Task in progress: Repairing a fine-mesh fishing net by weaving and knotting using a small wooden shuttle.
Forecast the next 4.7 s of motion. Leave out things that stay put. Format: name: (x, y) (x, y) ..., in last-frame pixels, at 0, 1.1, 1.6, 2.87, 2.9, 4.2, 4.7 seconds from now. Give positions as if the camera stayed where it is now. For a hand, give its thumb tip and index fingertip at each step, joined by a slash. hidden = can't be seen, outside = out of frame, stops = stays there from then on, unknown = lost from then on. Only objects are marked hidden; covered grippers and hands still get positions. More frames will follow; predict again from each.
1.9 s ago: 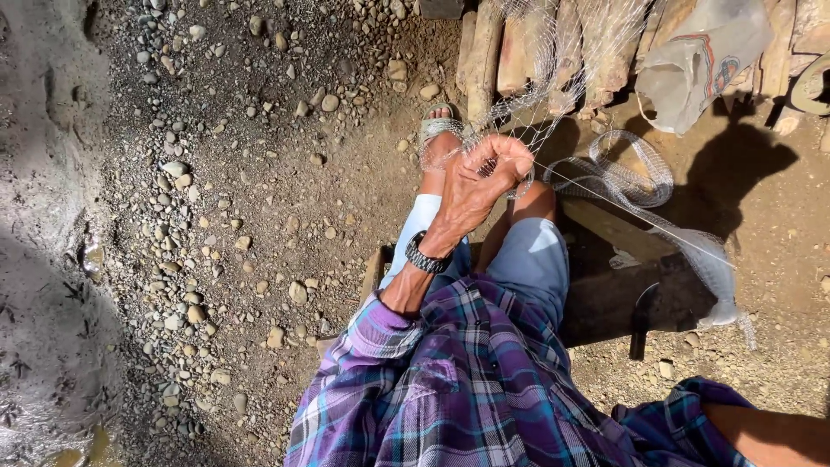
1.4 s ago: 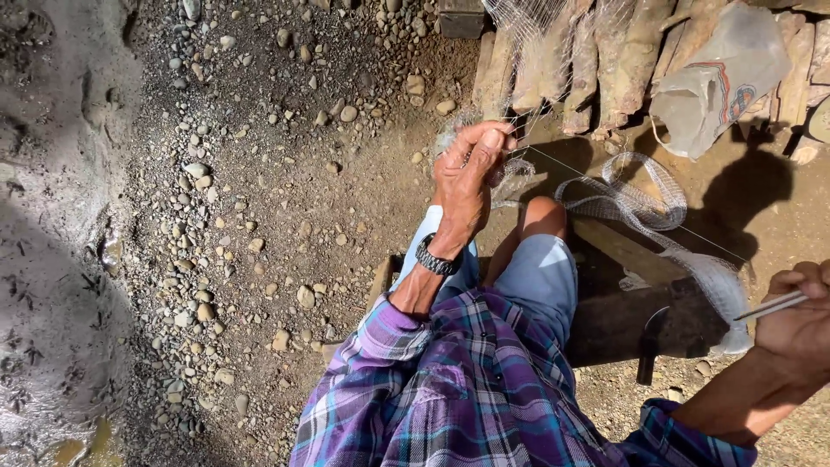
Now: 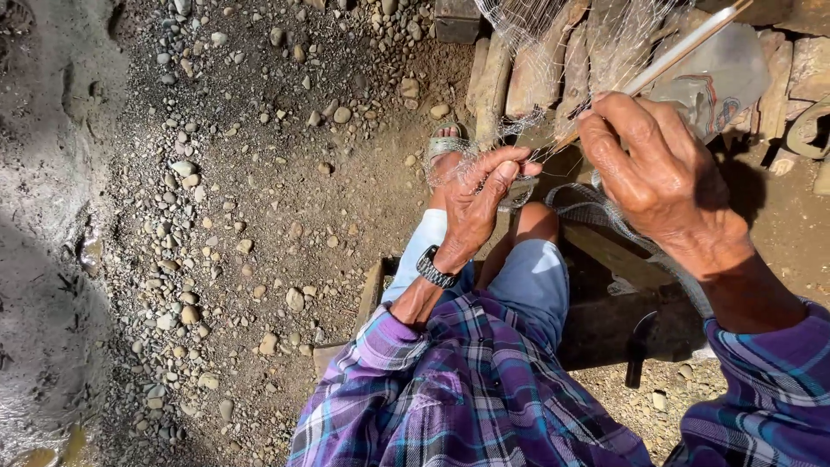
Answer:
wooden netting shuttle wound with white line: (648, 75) (592, 88) (520, 269) (559, 354) (559, 355) (538, 307) (572, 176)
fine-mesh white fishing net: (529, 122) (530, 126) (526, 126) (551, 149) (550, 149) (542, 144) (541, 141)
left hand: (509, 168)/(525, 154) (534, 179)/(533, 164) (530, 182)/(524, 158) (542, 192)/(551, 183) (541, 192)/(549, 182) (549, 189)/(551, 178) (546, 180)/(547, 174)
right hand: (593, 115)/(587, 118) (577, 143)/(570, 152) (490, 315)/(499, 313) (561, 347)/(556, 337) (562, 348)/(555, 337) (528, 309)/(528, 298) (584, 173)/(583, 167)

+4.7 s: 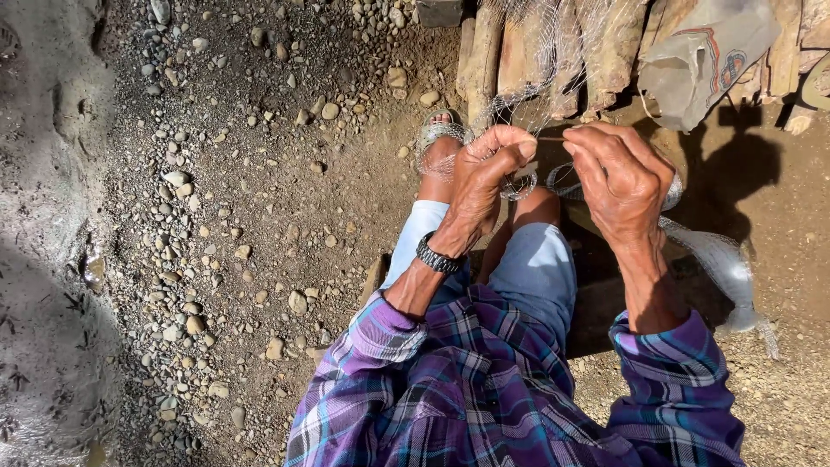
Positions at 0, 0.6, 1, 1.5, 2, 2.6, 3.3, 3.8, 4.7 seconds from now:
wooden netting shuttle wound with white line: (558, 139) (551, 126) (591, 127) (659, 128) (653, 111) (659, 139) (546, 302) (490, 383) (515, 340)
fine-mesh white fishing net: (521, 104) (521, 95) (531, 93) (540, 100) (544, 100) (550, 101) (562, 104) (570, 120) (543, 110)
left hand: (530, 147)/(531, 141) (535, 144)/(534, 140) (540, 150)/(543, 138) (542, 146)/(545, 142) (536, 145)/(540, 139) (545, 141)/(548, 139) (555, 154)/(568, 150) (561, 170)/(569, 179) (552, 159)/(555, 152)
right hand: (571, 135)/(569, 127) (565, 125)/(561, 115) (551, 138)/(541, 128) (600, 156)/(589, 157) (602, 166)/(593, 163) (608, 199)/(591, 190) (501, 370)/(503, 352) (471, 355)/(456, 355) (497, 304)/(487, 299)

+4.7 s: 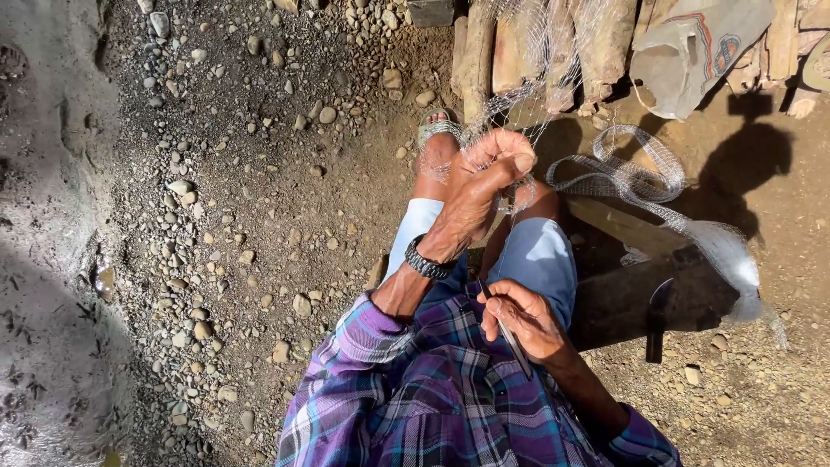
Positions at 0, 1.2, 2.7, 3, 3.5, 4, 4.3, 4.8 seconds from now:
wooden netting shuttle wound with white line: (508, 337) (343, 365) (487, 214) (518, 319) (504, 327) (602, 222) (515, 183) (523, 206)
fine-mesh white fishing net: (521, 106) (494, 106) (491, 96) (493, 91) (505, 98) (492, 87) (493, 97) (491, 103)
left hand: (531, 155)/(537, 148) (493, 161)/(493, 160) (500, 158)/(506, 150) (492, 141)/(498, 145) (505, 161)/(512, 145) (474, 135)/(487, 124) (477, 132)/(495, 125) (487, 145)/(498, 135)
right hand: (490, 302)/(480, 298) (357, 379)/(345, 370) (488, 258)/(480, 254) (540, 307)/(519, 299) (497, 302)/(484, 300) (599, 229)/(593, 214) (524, 195)/(526, 185) (523, 178)/(525, 169)

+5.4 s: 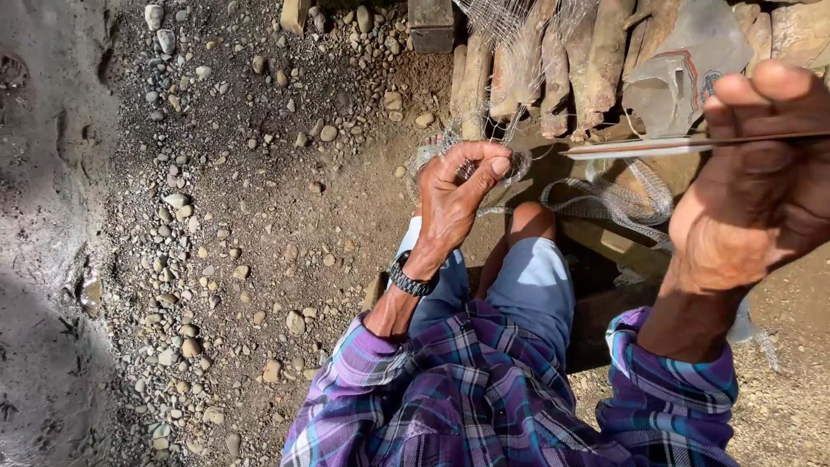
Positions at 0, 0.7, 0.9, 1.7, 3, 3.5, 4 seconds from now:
wooden netting shuttle wound with white line: (694, 144) (547, 201) (544, 210) (543, 228) hidden hidden (532, 184)
fine-mesh white fishing net: (501, 122) (505, 137) (506, 136) (492, 149) (489, 132) (509, 129) (494, 133)
left hand: (503, 161)/(507, 154) (490, 158)/(494, 152) (485, 150)/(493, 148) (473, 168)/(483, 164) (498, 179)/(495, 160) (513, 173)/(513, 156) (485, 168)/(507, 158)
right hand: (771, 154)/(783, 96) (516, 203)/(512, 196) (507, 212)/(511, 207) (506, 226)/(509, 220) unknown

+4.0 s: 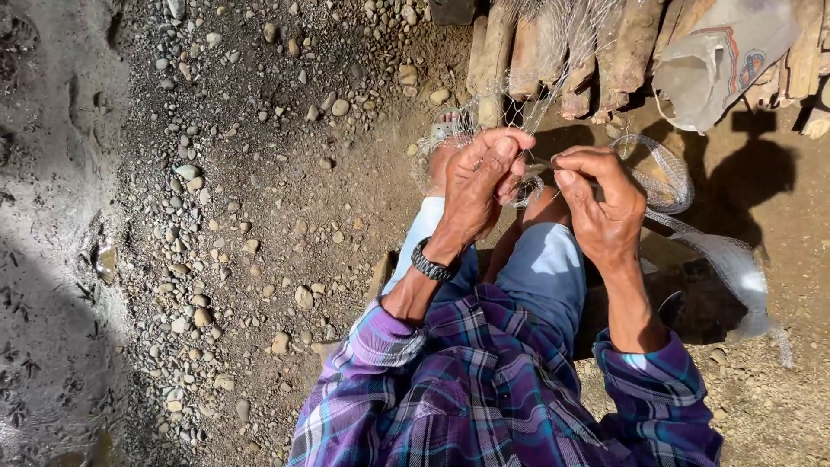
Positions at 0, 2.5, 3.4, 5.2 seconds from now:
wooden netting shuttle wound with white line: (555, 166) (806, 338) (565, 166) hidden
fine-mesh white fishing net: (519, 109) (497, 98) (538, 117) (521, 100)
left hand: (507, 147)/(531, 137) (501, 141)/(505, 135) (523, 152)/(536, 163) (518, 137)/(523, 135)
right hand: (565, 170)/(560, 162) outside (576, 170)/(571, 162) unknown

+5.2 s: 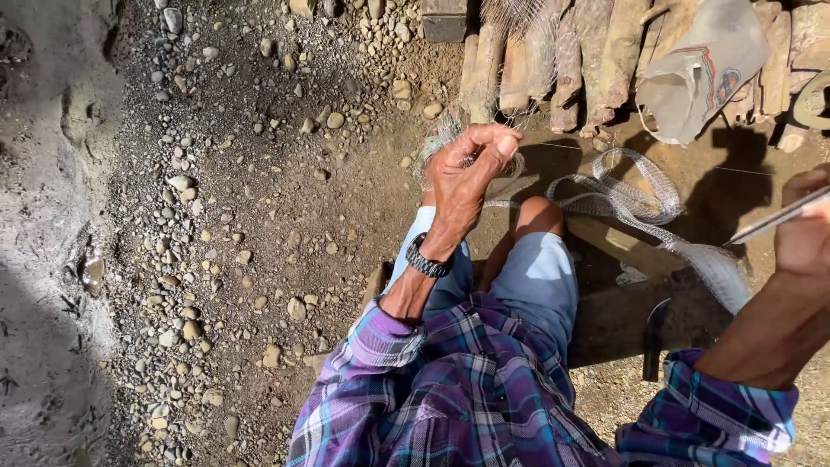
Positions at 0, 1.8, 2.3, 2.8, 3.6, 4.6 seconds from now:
wooden netting shuttle wound with white line: hidden (720, 229) (587, 356) (564, 355) hidden (549, 140)
fine-mesh white fishing net: (514, 106) (497, 98) (534, 122) (535, 129) (529, 129) (531, 113)
left hand: (511, 142)/(516, 140) (498, 146)/(491, 146) (517, 162)/(529, 164) (532, 175)/(543, 167) (530, 179)/(528, 166) (538, 158)/(531, 142)

